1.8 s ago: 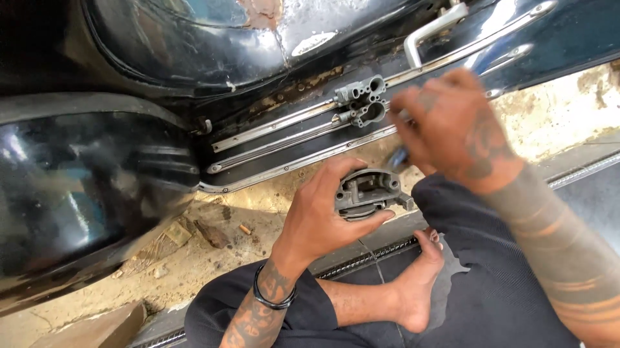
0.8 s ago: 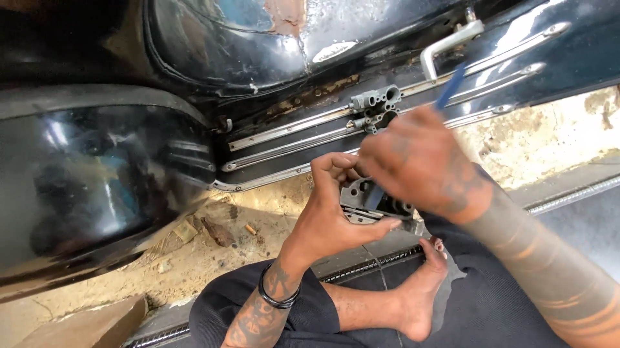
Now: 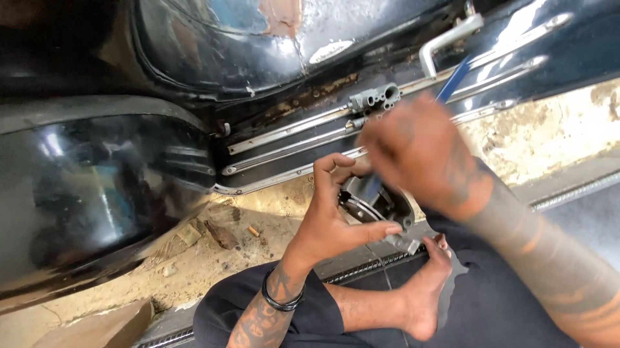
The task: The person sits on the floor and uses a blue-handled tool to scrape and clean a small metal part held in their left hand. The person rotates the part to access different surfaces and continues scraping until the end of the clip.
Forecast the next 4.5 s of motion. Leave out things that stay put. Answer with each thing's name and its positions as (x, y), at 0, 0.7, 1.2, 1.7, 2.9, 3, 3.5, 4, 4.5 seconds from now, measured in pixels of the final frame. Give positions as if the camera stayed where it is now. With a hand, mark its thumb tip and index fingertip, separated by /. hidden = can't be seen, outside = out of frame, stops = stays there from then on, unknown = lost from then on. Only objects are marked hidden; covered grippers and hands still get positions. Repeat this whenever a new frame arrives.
gray metal carburetor float bowl: (378, 206) (376, 208) (383, 199) (392, 202) (414, 252) (419, 266) (424, 330) outside outside
blue-handled tool: (418, 130) (432, 118) (428, 141) (444, 134) (477, 171) (469, 203) (505, 296) outside outside
left hand: (394, 232)/(354, 163) (390, 219)/(349, 164) (389, 206)/(356, 161) (391, 199)/(370, 162) (409, 246)/(404, 201) (418, 261)/(414, 213) (418, 326)/(423, 292) outside outside
right hand: (369, 134)/(369, 144) (378, 119)/(383, 114) (367, 158)/(375, 151) (405, 145)/(392, 143) (423, 165)/(470, 171) (412, 204)/(454, 207) (450, 283)/(490, 302) outside outside

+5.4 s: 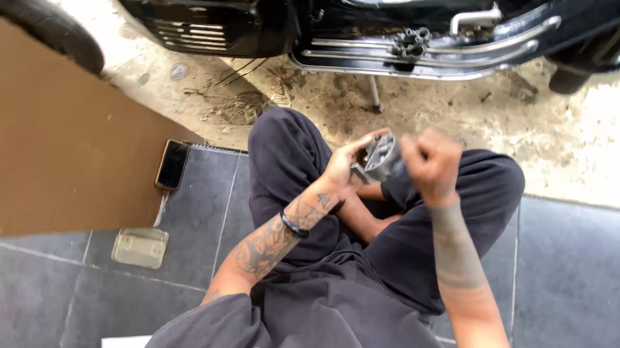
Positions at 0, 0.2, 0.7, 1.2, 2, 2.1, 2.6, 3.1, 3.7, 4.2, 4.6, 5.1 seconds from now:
gray metal carburetor float bowl: (381, 158) (383, 139) (374, 143) stops
blue-handled tool: (422, 159) (414, 144) (405, 137) (402, 142) (397, 140) (402, 135) (401, 140) (394, 141) (405, 136) stops
left hand: (371, 140)/(386, 131) (378, 122)/(389, 112) (378, 120)/(382, 132) (378, 124)/(380, 132) (383, 124)/(379, 132) (381, 125)/(376, 134) (379, 124)/(374, 132) (378, 120)/(375, 126) (374, 126)/(373, 130) (373, 128)/(373, 132) stops
right hand: (402, 137)/(423, 162) (396, 126)/(413, 150) (388, 122)/(397, 141) (387, 130)/(396, 146) (383, 125)/(390, 144) (398, 121)/(399, 142) (390, 126)/(395, 143) (383, 121)/(391, 138) (396, 120)/(397, 139) stops

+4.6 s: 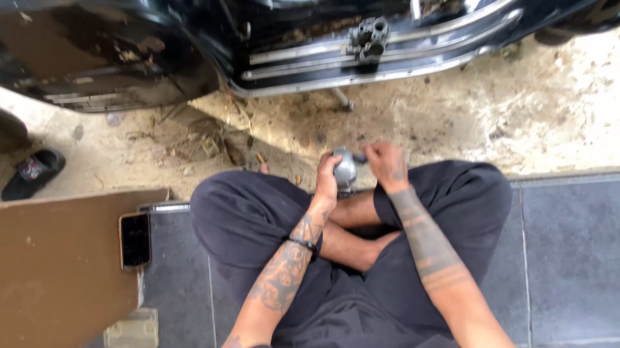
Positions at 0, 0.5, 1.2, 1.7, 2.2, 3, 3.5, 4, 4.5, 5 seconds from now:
gray metal carburetor float bowl: (344, 169) (347, 170) (354, 172) (346, 170) (357, 177) (352, 172) (356, 168) (344, 177) stops
blue-handled tool: (379, 159) (380, 157) (385, 160) (382, 158) (387, 161) (386, 163) (386, 164) (383, 177) (380, 171) (376, 175)
left hand: (342, 155)/(343, 152) (344, 161)/(347, 156) (351, 168)/(352, 153) (339, 162)/(341, 150) (356, 174)/(361, 153) (346, 163)/(351, 151) (352, 151)/(352, 144) (339, 163)/(345, 159) (342, 160)/(345, 156) (345, 164)/(347, 159)
right hand: (369, 145)/(376, 164) (366, 145)/(376, 162) (370, 143)/(382, 164) (371, 140)/(379, 165) (374, 142)/(385, 166) (373, 149)/(380, 165) (373, 150)/(382, 162) (362, 159)/(381, 180) (358, 157)/(371, 177) (357, 155)/(371, 180)

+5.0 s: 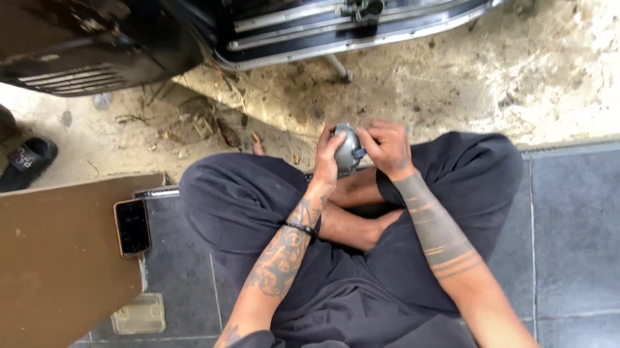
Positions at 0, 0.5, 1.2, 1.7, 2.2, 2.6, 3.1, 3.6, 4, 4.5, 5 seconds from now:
right hand: (358, 125)/(373, 152) (359, 125)/(373, 151) (353, 133)/(370, 154) (356, 129)/(368, 152) (356, 128)/(367, 149) (366, 117)/(377, 140) (365, 119)/(373, 139) (365, 118)/(380, 139) (356, 125)/(373, 147) stops

